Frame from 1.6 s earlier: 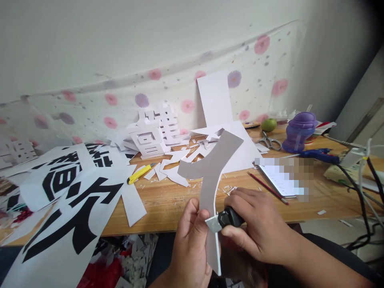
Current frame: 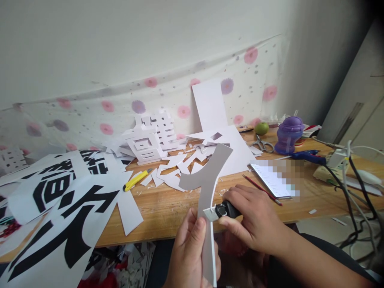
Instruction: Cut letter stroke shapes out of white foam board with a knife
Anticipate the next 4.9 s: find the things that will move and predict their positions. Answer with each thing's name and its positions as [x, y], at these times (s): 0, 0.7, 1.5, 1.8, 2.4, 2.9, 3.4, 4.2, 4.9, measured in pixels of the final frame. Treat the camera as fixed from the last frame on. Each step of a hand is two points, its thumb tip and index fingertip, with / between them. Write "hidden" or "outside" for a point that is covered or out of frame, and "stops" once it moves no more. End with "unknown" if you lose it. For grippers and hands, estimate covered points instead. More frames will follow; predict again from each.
white forked foam stroke piece: [207, 178] [229, 193] [209, 182] [200, 182] [212, 223] [215, 231] [216, 233] [213, 231] [215, 234]
black utility knife: [225, 210] [272, 166] [264, 189] [247, 206] [232, 216] [234, 216] [233, 208] [233, 199] [231, 202]
left hand: [202, 217]/[207, 225] [211, 218]/[216, 240] [191, 195]/[192, 193] [208, 202]/[192, 180] [208, 218]/[208, 213] [217, 224]/[216, 221] [217, 233]/[221, 227] [211, 228]/[215, 228] [217, 238]/[217, 229]
right hand: [219, 219]/[224, 208] [246, 176]/[251, 151] [245, 176]/[250, 180] [228, 195]/[234, 200] [234, 222]/[229, 220] [233, 215]/[226, 214] [234, 206]/[226, 204] [235, 196]/[231, 196] [229, 197]/[229, 200]

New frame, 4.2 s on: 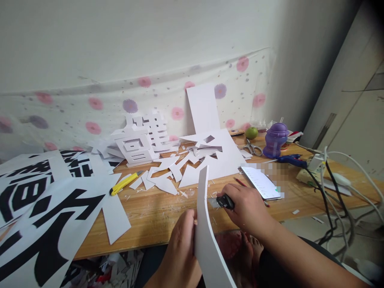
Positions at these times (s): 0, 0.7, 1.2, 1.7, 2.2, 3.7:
white forked foam stroke piece: [204, 236] [207, 238] [207, 238] [213, 239] [204, 206] [150, 213]
black utility knife: [224, 202] [222, 205] [235, 190] [232, 199] [249, 203] [253, 206]
left hand: [203, 233]/[207, 233] [208, 243]/[208, 234] [203, 239]/[207, 232] [195, 234]/[205, 227] [192, 218]/[191, 197] [132, 270]/[126, 266]
right hand: [226, 199]/[223, 199] [220, 200]/[220, 203] [221, 190]/[225, 197] [218, 202]/[222, 204] [230, 201]/[230, 203] [229, 210]/[228, 203]

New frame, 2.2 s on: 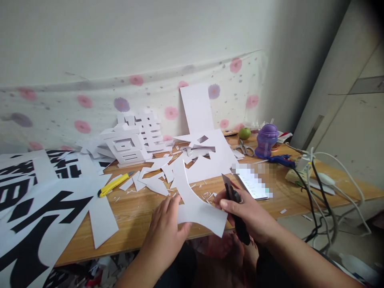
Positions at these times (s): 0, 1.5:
white forked foam stroke piece: [192, 208] [135, 216]
left hand: [181, 220]/[181, 199] [113, 278]/[108, 273]
right hand: [217, 202]/[217, 205] [214, 212]/[216, 205]

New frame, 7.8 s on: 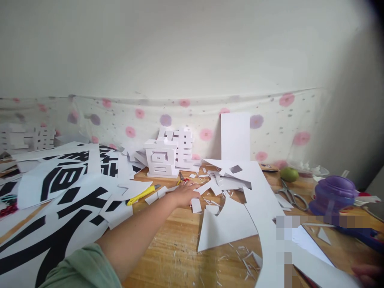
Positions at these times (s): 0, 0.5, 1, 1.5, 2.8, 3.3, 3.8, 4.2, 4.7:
white forked foam stroke piece: hidden hidden hidden [244, 246] hidden hidden [228, 258] [225, 259] [226, 261]
branched white foam scrap: [207, 189] [192, 194] [192, 195] [183, 193] [127, 213] [113, 222] [121, 211] stops
angular white foam scrap: hidden hidden hidden hidden [200, 233] [200, 233] [200, 233] [200, 245] [199, 244]
left hand: [193, 207]/[199, 200] [188, 196]/[189, 189] [186, 194]/[185, 189] [179, 181]/[179, 179] [168, 217]/[167, 210] [107, 240]/[113, 230] [159, 252]/[166, 230] [210, 231]/[215, 224] [214, 228]/[218, 221]

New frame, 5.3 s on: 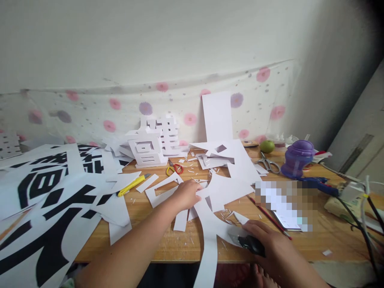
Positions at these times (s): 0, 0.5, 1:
white forked foam stroke piece: [210, 222] [202, 208] [198, 221]
black utility knife: [251, 244] [240, 235] [236, 242]
angular white foam scrap: [183, 214] [190, 174] [173, 173]
left hand: [204, 196]/[202, 191] [192, 192]/[189, 190] [187, 179]/[184, 177]
right hand: [260, 250]/[238, 230] [251, 243]/[231, 222] [253, 250]/[227, 228]

